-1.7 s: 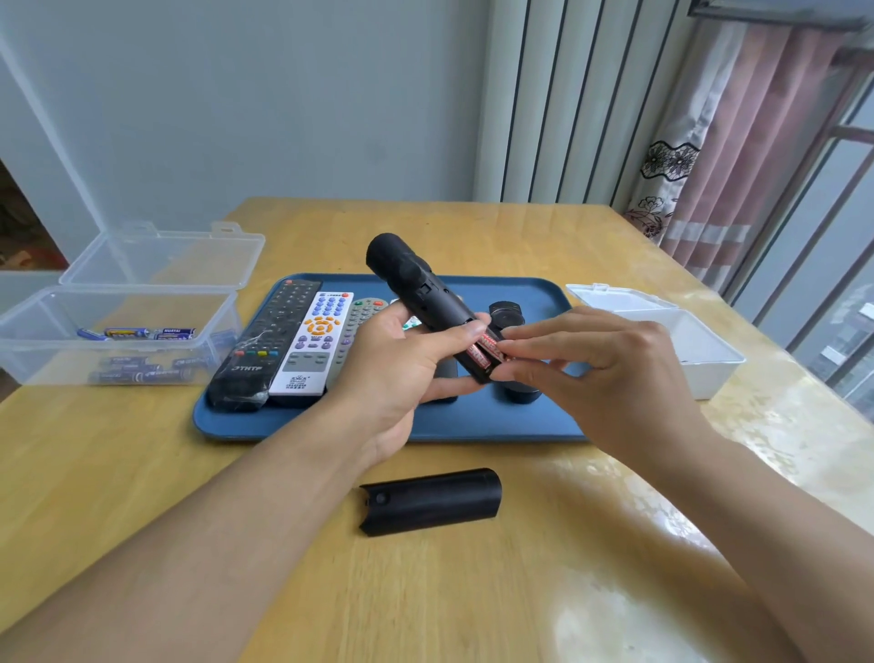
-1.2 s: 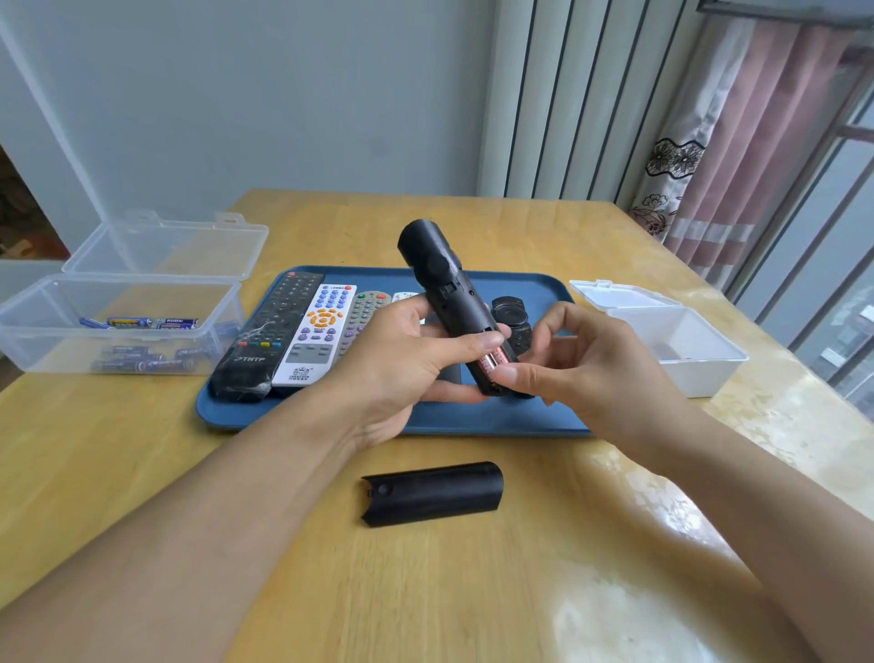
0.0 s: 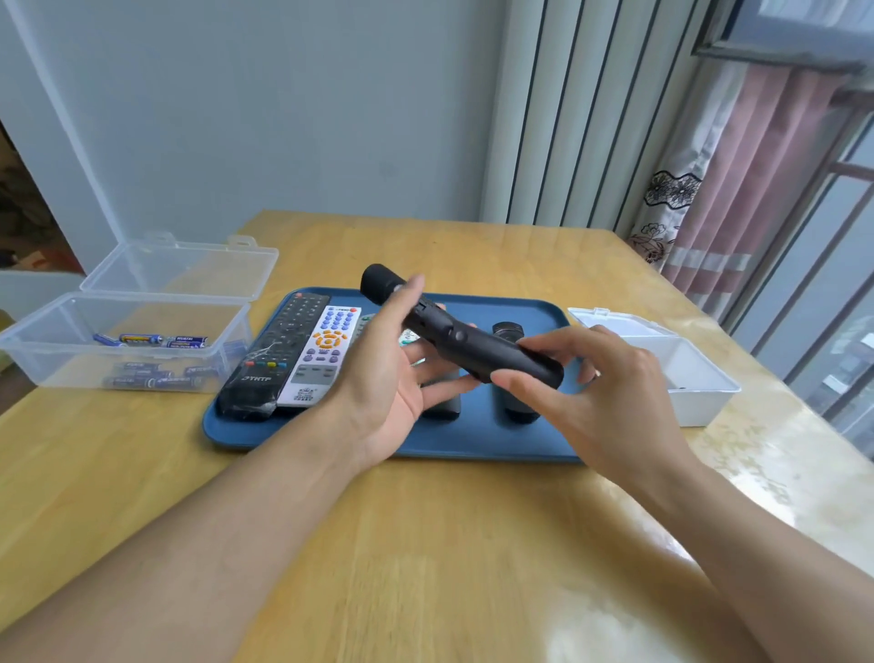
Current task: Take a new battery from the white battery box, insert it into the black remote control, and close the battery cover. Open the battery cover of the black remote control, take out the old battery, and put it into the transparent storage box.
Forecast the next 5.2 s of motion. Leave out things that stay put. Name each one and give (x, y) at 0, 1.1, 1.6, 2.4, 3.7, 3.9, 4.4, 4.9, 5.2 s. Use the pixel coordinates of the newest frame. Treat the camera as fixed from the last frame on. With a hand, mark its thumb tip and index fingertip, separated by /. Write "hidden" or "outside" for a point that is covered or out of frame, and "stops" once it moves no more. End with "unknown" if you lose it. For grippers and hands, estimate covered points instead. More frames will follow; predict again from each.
slim black remote control: (440, 325) (445, 316) (466, 309) (484, 376) stops
black battery cover: (503, 358) (481, 340) (495, 325) hidden hidden hidden hidden hidden hidden
slim black remote control: (515, 380) (515, 380) (515, 380) (515, 380) (549, 361) (563, 285) (506, 316) (494, 324) (496, 336)
black battery cover: hidden hidden hidden hidden hidden (570, 319) (518, 340) (512, 344) (515, 357)
left hand: (433, 284)/(455, 308) (451, 322)/(394, 253) (436, 304)/(404, 255) (444, 373)/(453, 349) (500, 386)/(508, 357) (496, 357)/(489, 315) (485, 329)/(483, 325) (485, 334)/(478, 328) (431, 281)/(460, 302)
right hand: (502, 382)/(519, 355) (522, 356)/(501, 378) (542, 338)/(528, 347) (468, 422)/(476, 405) (552, 381)/(564, 371) (557, 320)/(566, 326) (540, 338)/(524, 337) (535, 341)/(525, 341) (527, 344)/(529, 353)

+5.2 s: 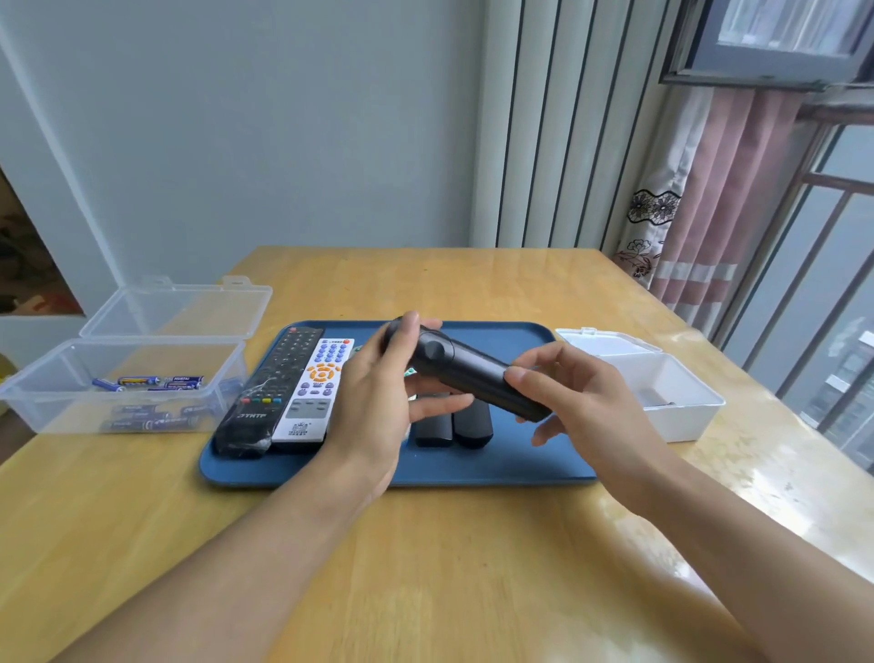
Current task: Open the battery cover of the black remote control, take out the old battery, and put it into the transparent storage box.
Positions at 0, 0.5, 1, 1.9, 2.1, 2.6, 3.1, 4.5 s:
slim black remote control: (471, 370) (506, 418) (512, 418) (472, 367) (425, 346) (399, 363) (439, 365) (463, 367)
black battery cover: (500, 384) (529, 441) (535, 438) (509, 380) (517, 364) (464, 525) stops
pair of blue batteries: hidden hidden hidden hidden (471, 371) (404, 401) (448, 424) (458, 427)
left hand: (416, 315)/(446, 333) (470, 348)/(493, 345) (478, 357)/(498, 353) (450, 353)/(447, 350) (407, 330)/(408, 331) (389, 324)/(415, 330) (428, 329)/(463, 346) (477, 351)/(473, 313)
right hand: (512, 370)/(515, 379) (499, 387)/(482, 399) (505, 385)/(488, 391) (492, 405)/(494, 350) (507, 386)/(506, 341) (452, 542)/(470, 486) (442, 459)/(439, 394) (459, 415)/(464, 434)

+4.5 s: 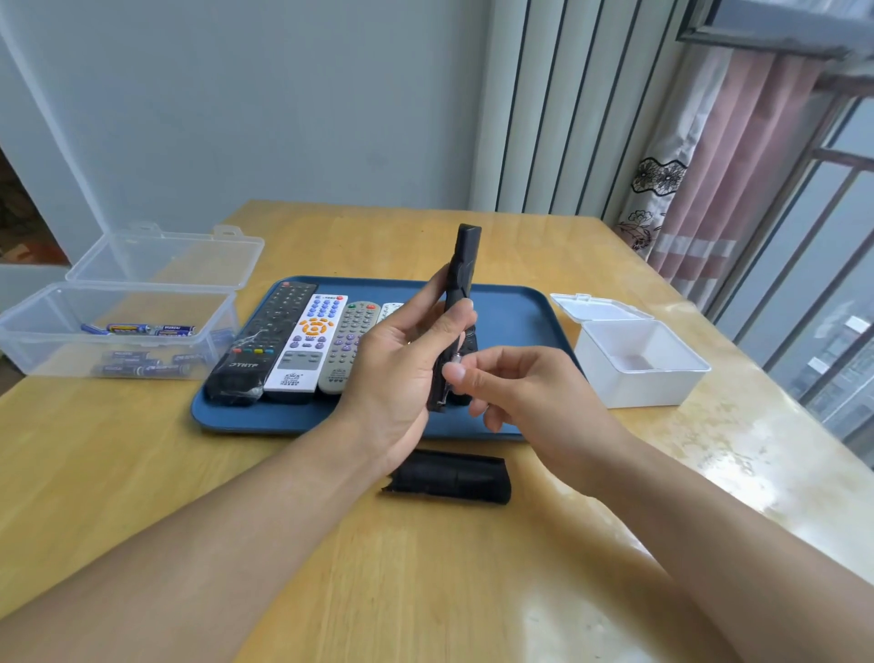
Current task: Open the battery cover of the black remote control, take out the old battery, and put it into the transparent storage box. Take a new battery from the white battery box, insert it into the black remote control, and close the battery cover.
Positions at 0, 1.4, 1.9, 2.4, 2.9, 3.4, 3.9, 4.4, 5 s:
slim black remote control: (455, 319) (438, 340) (431, 342) (462, 362) (461, 395) (456, 376) stops
pair of blue batteries: (448, 380) (437, 376) (473, 377) (510, 378) (516, 393) (493, 337) (166, 286) (166, 307) (168, 333)
left hand: (470, 305)/(468, 269) (447, 305)/(463, 321) (429, 331)/(445, 322) (452, 345)/(429, 293) (445, 338)/(457, 310) (341, 274)/(346, 238) outside outside outside/(2, 228)
right hand: (449, 369)/(454, 388) (449, 414)/(429, 400) (512, 330)/(497, 341) (465, 373)/(505, 416) (464, 385)/(517, 425) (450, 358)/(477, 358) (168, 295)/(158, 283) (86, 328)/(77, 330) (220, 240)/(192, 251)

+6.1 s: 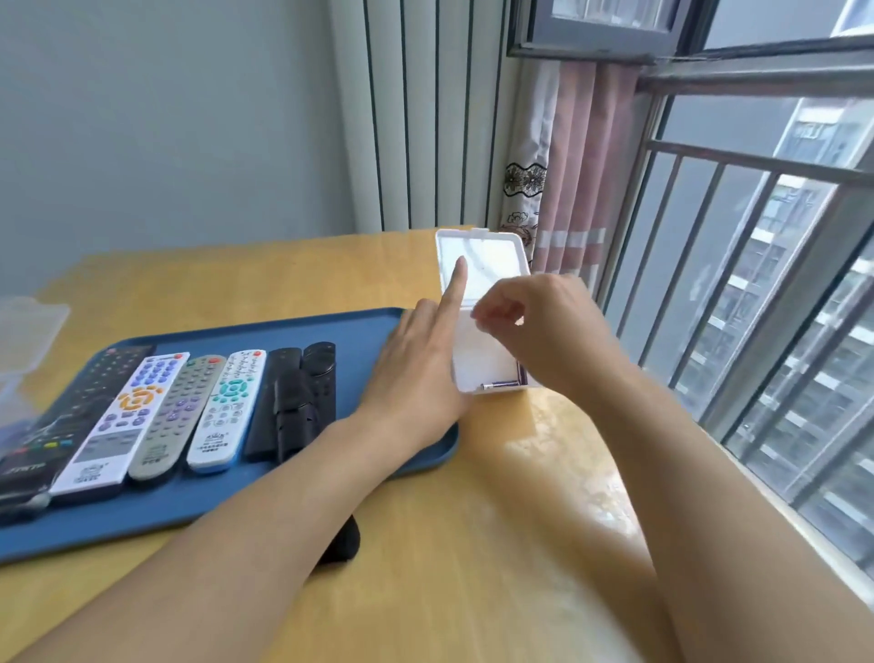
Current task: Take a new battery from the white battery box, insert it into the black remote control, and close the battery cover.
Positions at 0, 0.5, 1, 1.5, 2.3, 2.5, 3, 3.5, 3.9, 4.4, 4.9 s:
slim black remote control: (295, 425) (295, 425) (295, 425) (295, 425) (295, 425) (295, 425) (295, 425) (292, 438) (254, 368) (204, 337) (239, 363)
purple battery: (500, 385) (490, 387) (488, 375) (483, 366) (475, 350) (493, 276) (371, 347) (349, 373) (319, 346) (234, 356) (242, 398)
purple battery: (522, 373) hidden hidden hidden (472, 363) (485, 305) (402, 386) (394, 389) (373, 386) (344, 381) (312, 375)
white lidded battery box: (489, 350) (498, 350) (496, 342) (492, 336) (492, 371) (502, 361) stops
left hand: (495, 382)/(459, 255) (506, 380)/(481, 254) (472, 381)/(466, 271) (478, 371)/(452, 256) (486, 396)/(427, 302) (490, 403)/(420, 292) (328, 424)/(263, 381) (320, 427)/(265, 342) (272, 379)/(262, 354) (186, 338)/(226, 340) (231, 368)/(261, 353)
right hand: (488, 316)/(477, 316) (520, 362)/(501, 361) (510, 364)/(497, 356) (483, 366)/(489, 393) (478, 377)/(475, 361) (493, 290)/(480, 272) (363, 352)/(342, 334) (343, 363)/(348, 364) (315, 335)/(335, 338) (226, 351)/(246, 333) (246, 391)/(246, 373)

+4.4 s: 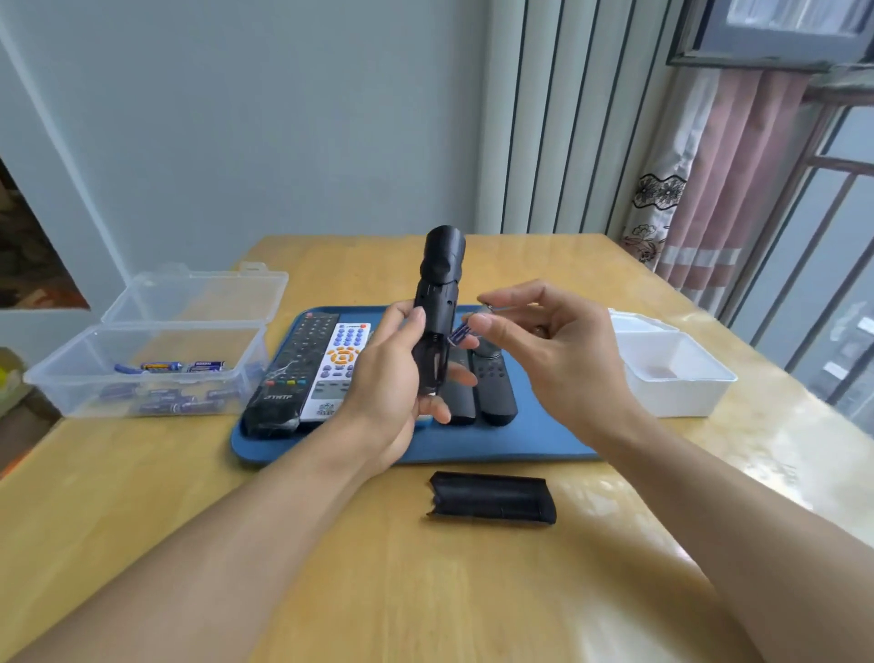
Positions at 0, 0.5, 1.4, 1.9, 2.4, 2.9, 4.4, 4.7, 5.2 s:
slim black remote control: (437, 309) (461, 336) (427, 329) (416, 319) (402, 330) (405, 334) (378, 332) (383, 331) (408, 337)
black battery cover: (492, 498) (492, 498) (492, 498) (492, 498) (492, 498) (492, 498) (496, 498) (488, 473) (486, 366)
purple battery: (467, 328) (464, 366) (449, 377) (444, 364) (456, 365) (468, 355) (439, 357) (444, 354) hidden
purple battery: (563, 362) (543, 352) (535, 348) (531, 346) (504, 334) (489, 343) (444, 346) (448, 344) hidden
left hand: (421, 309)/(447, 314) (456, 338)/(472, 330) (445, 347)/(455, 329) (433, 331)/(439, 321) (443, 348)/(432, 327) (452, 346)/(449, 332) (431, 337)/(413, 325) (433, 333)/(419, 323) (435, 318)/(447, 325)
right hand: (475, 321)/(483, 309) (476, 359)/(484, 343) (512, 321)/(510, 333) (513, 333)/(514, 328) (490, 342)/(500, 330) (482, 351)/(498, 342) (460, 522)/(465, 473) (466, 499)/(479, 476) (475, 352)/(482, 326)

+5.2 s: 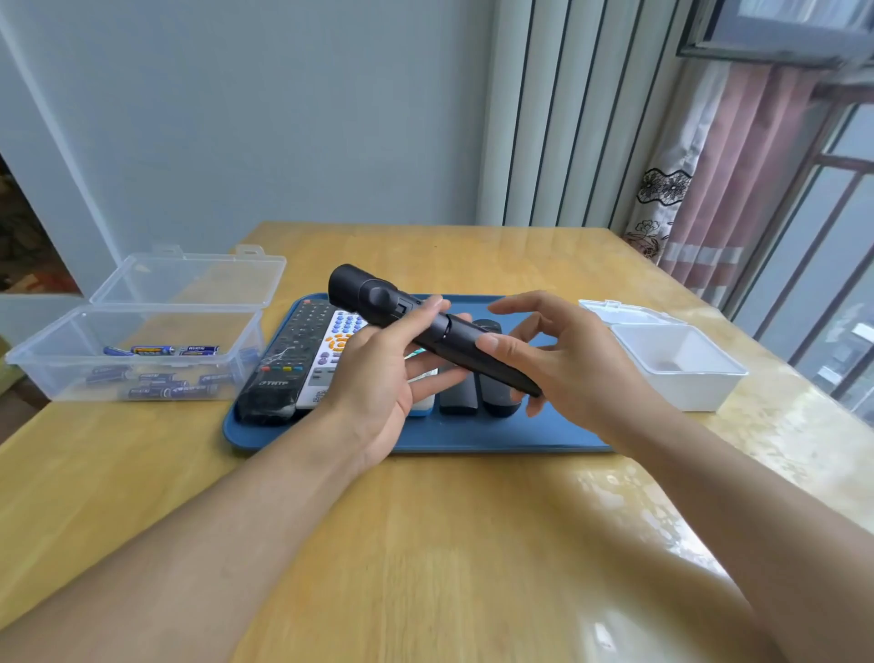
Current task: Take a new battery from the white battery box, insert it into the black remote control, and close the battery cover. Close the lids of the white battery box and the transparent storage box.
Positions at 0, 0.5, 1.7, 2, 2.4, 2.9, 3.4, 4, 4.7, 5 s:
slim black remote control: (412, 320) (390, 310) (410, 312) (413, 310) (413, 316) (413, 310) (567, 287) (537, 363) (546, 368) (546, 368)
black battery cover: (489, 355) (470, 328) (450, 332) (450, 333) (448, 334) (448, 330) hidden hidden hidden hidden
white lidded battery box: (679, 365) (679, 365) (679, 365) (679, 365) (679, 365) (679, 365) (679, 365) (679, 365) (679, 365) (747, 360)
left hand: (440, 302)/(452, 310) (433, 317)/(417, 300) (437, 315)/(431, 307) (427, 308)/(430, 308) (421, 308)/(354, 258) (419, 302)/(358, 252) (463, 344)/(454, 287) (509, 410)/(514, 371) (592, 454)/(577, 395) (592, 443)/(577, 374)
right hand: (481, 338)/(488, 312) (498, 333)/(500, 316) (491, 327)/(487, 343) (488, 339)/(474, 350) (486, 344)/(462, 351) (490, 345)/(472, 349) (567, 292)/(561, 265) (552, 402)/(538, 391) (669, 300)/(663, 333) (669, 323)/(673, 297)

